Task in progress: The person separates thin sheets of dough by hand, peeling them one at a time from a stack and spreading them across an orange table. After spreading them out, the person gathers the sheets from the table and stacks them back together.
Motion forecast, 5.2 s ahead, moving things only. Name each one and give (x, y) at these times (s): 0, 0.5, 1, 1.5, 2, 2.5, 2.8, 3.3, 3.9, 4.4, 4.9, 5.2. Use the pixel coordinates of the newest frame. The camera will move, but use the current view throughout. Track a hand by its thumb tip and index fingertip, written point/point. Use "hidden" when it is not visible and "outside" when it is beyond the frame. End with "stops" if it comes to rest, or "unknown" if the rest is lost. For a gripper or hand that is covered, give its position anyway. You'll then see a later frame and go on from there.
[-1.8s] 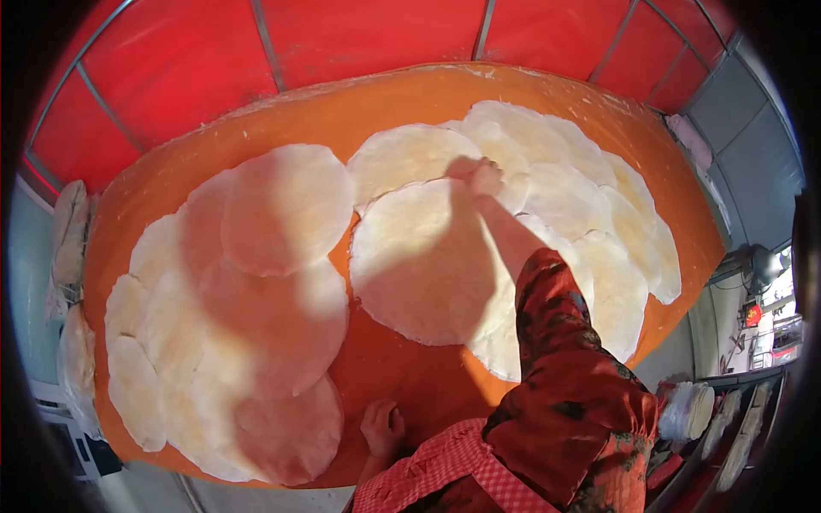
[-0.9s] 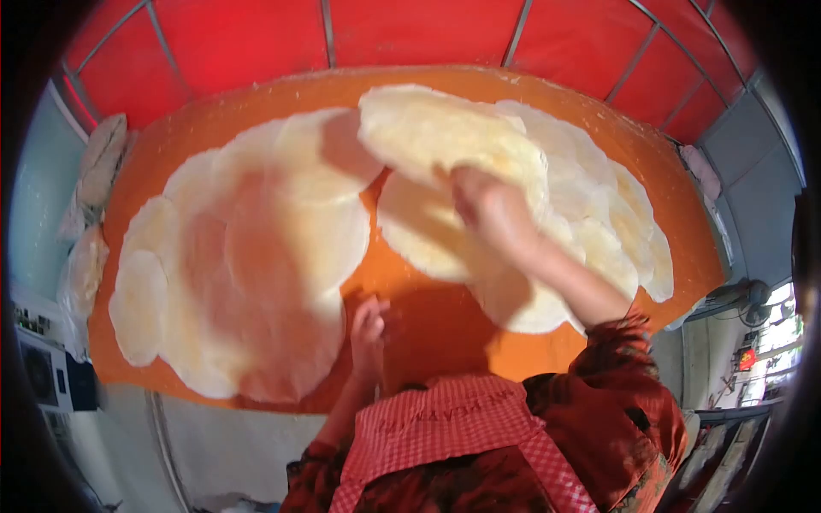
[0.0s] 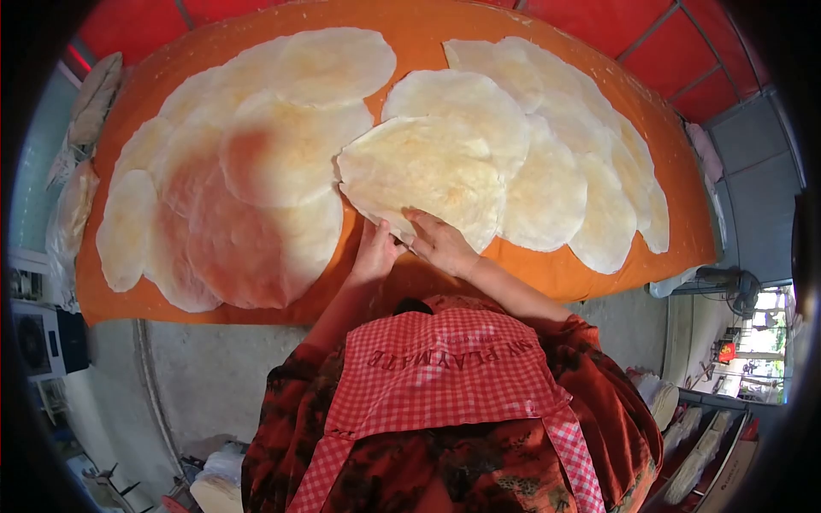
thin round dough sheet: (421, 180) (478, 73) (417, 189) (389, 154) (361, 214) stops
thin round dough sheet: (458, 113) (458, 113) (458, 113) (458, 113) (458, 113) (458, 113) (466, 127) (452, 126) (476, 160) (452, 187) (463, 161) (513, 77)
left hand: (382, 219)/(384, 199) (379, 235)/(382, 229) (386, 238)/(393, 230) (335, 246)/(361, 238) (271, 303)/(288, 287) (317, 310)/(328, 306) (315, 312)/(322, 306) (315, 325)/(313, 314) (374, 232)/(392, 221) (392, 222)/(410, 213) (408, 223)/(410, 220) (407, 224)/(410, 222)
right hand: (408, 240)/(411, 213) (543, 45)/(535, 41) (420, 257)/(414, 236) (400, 121)/(395, 123) (442, 200)/(440, 193) (510, 158)/(515, 160) (513, 152)/(517, 153) (506, 121)/(507, 120) (474, 226)/(464, 206) (428, 245)/(429, 211) (471, 139)/(469, 135) (568, 93)/(560, 87)

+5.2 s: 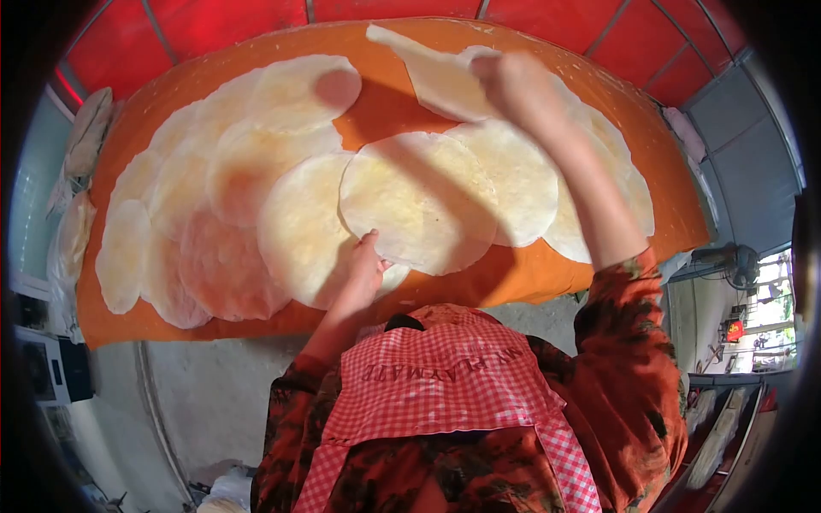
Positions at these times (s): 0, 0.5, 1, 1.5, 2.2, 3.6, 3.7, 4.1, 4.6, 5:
thin round dough sheet: (443, 77) (421, 192) (431, 141) (367, 112) (377, 132) stops
thin round dough sheet: (454, 79) (454, 79) (454, 79) (454, 79) (448, 77) (387, 79) (390, 80) (392, 73) stops
left hand: (375, 231)/(379, 230) (380, 233)/(389, 233) (427, 254)/(437, 249) (467, 246)/(466, 241) (458, 249)/(459, 243) (455, 250)/(453, 246) (456, 250)/(454, 246) (455, 247)/(455, 245) stops
right hand: (490, 80)/(484, 77) (405, 243)/(405, 230) (424, 92)/(423, 90) (446, 84)/(450, 90) (479, 61)/(477, 60) (427, 89)/(427, 88) (429, 89)/(427, 86) (519, 106)/(517, 105) (556, 199)/(558, 204) (543, 194)/(547, 193)

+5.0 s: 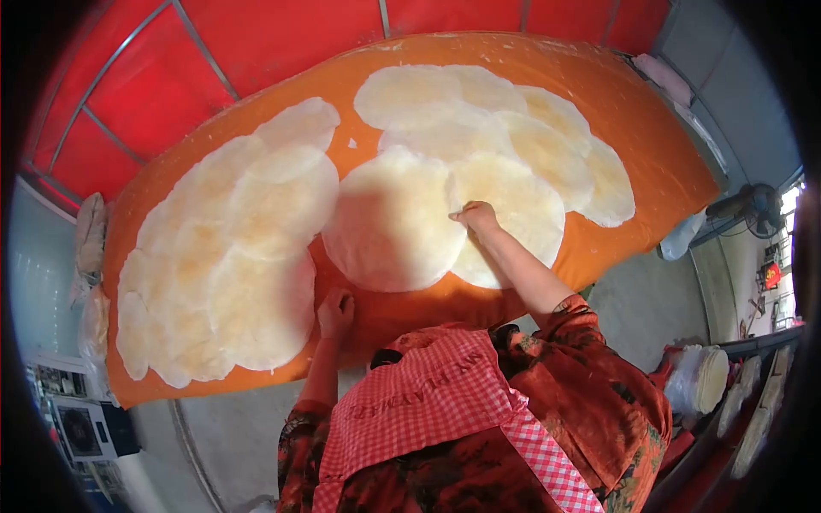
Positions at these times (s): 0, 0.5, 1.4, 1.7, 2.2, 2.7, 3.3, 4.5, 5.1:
thin round dough sheet: (394, 221) (392, 197) (382, 247) (382, 247) (380, 219) (381, 242) (336, 234) (327, 288) (327, 288)
thin round dough sheet: (511, 218) (511, 218) (511, 218) (511, 218) (511, 218) (511, 218) (511, 218) (490, 222) (492, 217)
left hand: (350, 299)/(348, 296) (348, 293)/(349, 291) (344, 299)/(364, 284) (358, 302)/(371, 287) (361, 306)/(364, 300) (358, 303)/(364, 297) (363, 313)/(374, 305) (357, 328)/(355, 320) (306, 304)/(285, 296)
right hand: (455, 216)/(459, 214) (413, 143)/(405, 133) (391, 314)/(384, 282) (378, 309)/(380, 276) (392, 192)/(398, 196) (372, 298)/(372, 286) (355, 253)/(340, 244) (554, 221)/(557, 224) (540, 185)/(536, 177)

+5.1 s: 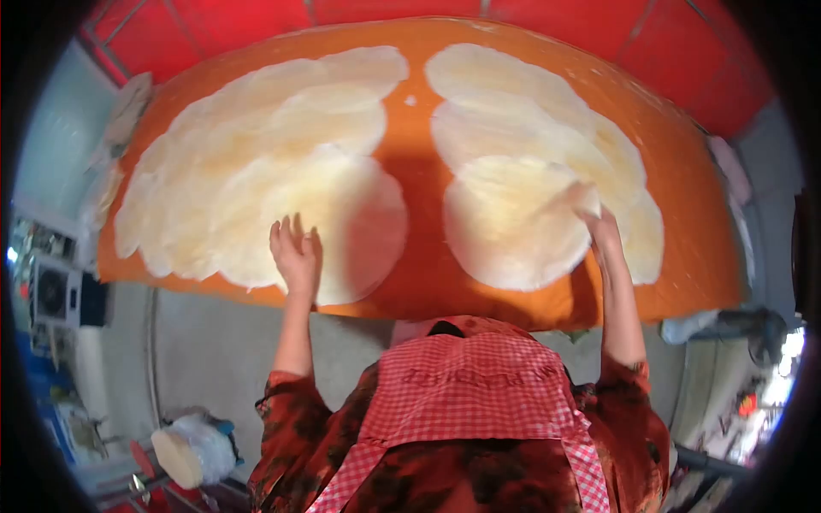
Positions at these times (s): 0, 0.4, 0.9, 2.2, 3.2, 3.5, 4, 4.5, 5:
thin round dough sheet: (520, 222) (491, 43) (437, 206) (463, 157) (368, 107) (386, 144) stops
thin round dough sheet: (494, 131) (494, 131) (494, 131) (494, 131) (494, 131) (494, 131) (502, 87) (382, 29) (353, 78)
left hand: (304, 235)/(288, 220) (360, 213)/(374, 201) (371, 232)/(400, 226) (392, 256)/(398, 247) (439, 252)/(440, 248) stops
right hand: (579, 209)/(577, 201) (502, 108)/(486, 79) (407, 266)/(414, 250) (427, 214)/(427, 211) (458, 76)/(456, 77) (566, 145)/(565, 152) (525, 55)/(522, 46) outside (447, 115)/(455, 115)

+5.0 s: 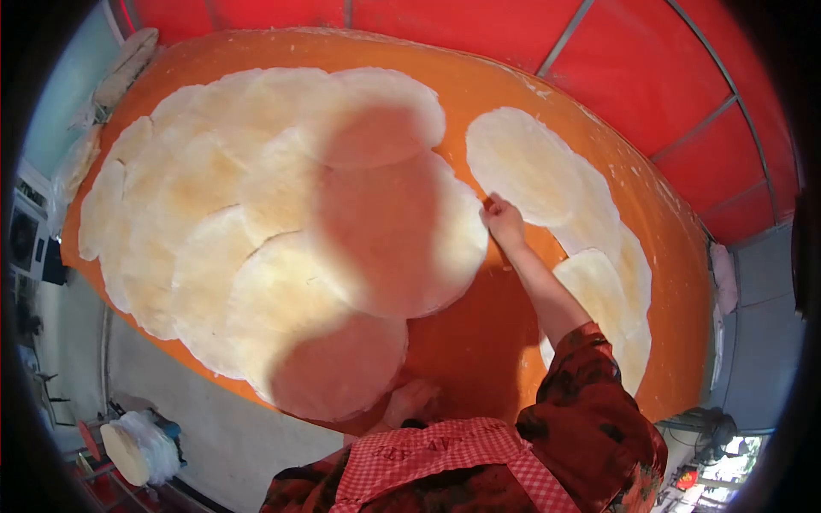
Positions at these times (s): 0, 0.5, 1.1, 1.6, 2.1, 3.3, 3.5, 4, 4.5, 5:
thin round dough sheet: (398, 233) (451, 246) (565, 322) (561, 365) (552, 364) (587, 323) stops
thin round dough sheet: (523, 167) (523, 167) (523, 167) (523, 167) (523, 167) (523, 167) (537, 171) (598, 117) (447, 322) (452, 311)
left hand: (432, 397)/(435, 389) (435, 391)/(437, 385) (383, 185)/(381, 172) (366, 166)/(367, 154) (387, 173)/(387, 165) (452, 396)/(452, 392) (455, 396)/(455, 392) (448, 385)/(450, 374) (403, 379)/(414, 355) (411, 378)/(414, 354)
right hand: (480, 215)/(489, 217) (517, 210)/(512, 199) (636, 334)/(633, 313) (629, 374)/(629, 359) (610, 365)/(607, 349) (571, 228)/(570, 227) (566, 203)/(563, 199) (616, 159)/(620, 148) (433, 412)/(443, 373) (450, 391)/(449, 371)

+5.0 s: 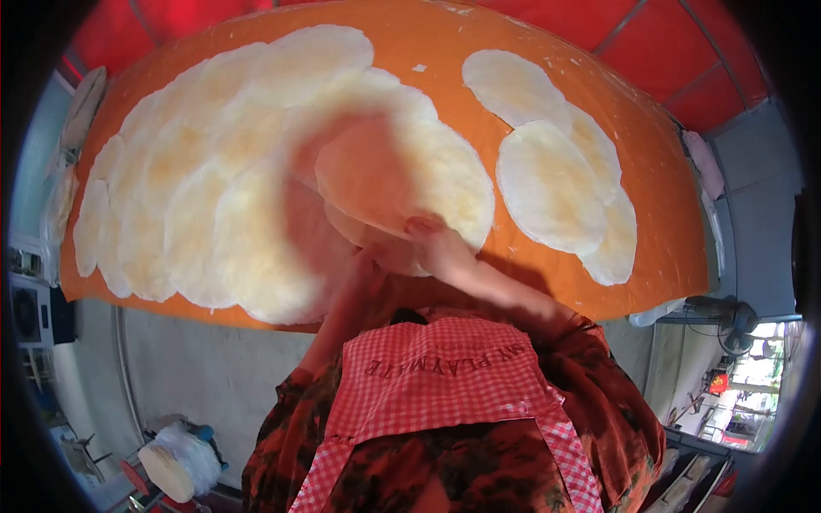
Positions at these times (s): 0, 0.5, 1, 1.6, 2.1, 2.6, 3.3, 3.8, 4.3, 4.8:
thin round dough sheet: (405, 183) (425, 91) (409, 191) (388, 40) (396, 73) stops
thin round dough sheet: (398, 237) (408, 206) hidden hidden hidden hidden hidden hidden hidden hidden
thin round dough sheet: (516, 90) (516, 90) (516, 90) (516, 90) (516, 90) (520, 94) (542, 34) (462, 222) (435, 227) (448, 223)
thin round dough sheet: hidden hidden hidden hidden hidden hidden (613, 94) (613, 94) (554, 79) (626, 116)
left hand: (382, 253)/(380, 231) (376, 247)/(381, 237) (385, 246)/(390, 237) (423, 261)/(425, 253) (421, 262)/(424, 256) (422, 259)/(424, 254) (417, 257)/(416, 246) (407, 255)/(419, 247) (386, 261)/(380, 258) (387, 263)/(392, 255)
right hand: (416, 246)/(411, 227) (460, 159)/(451, 153) (426, 261)/(418, 241) (466, 27)/(460, 28) (574, 125)/(571, 131) (555, 121)/(552, 116) (548, 90)/(543, 84) (550, 158)/(548, 154) (571, 95)/(568, 91) (529, 187)/(516, 174)

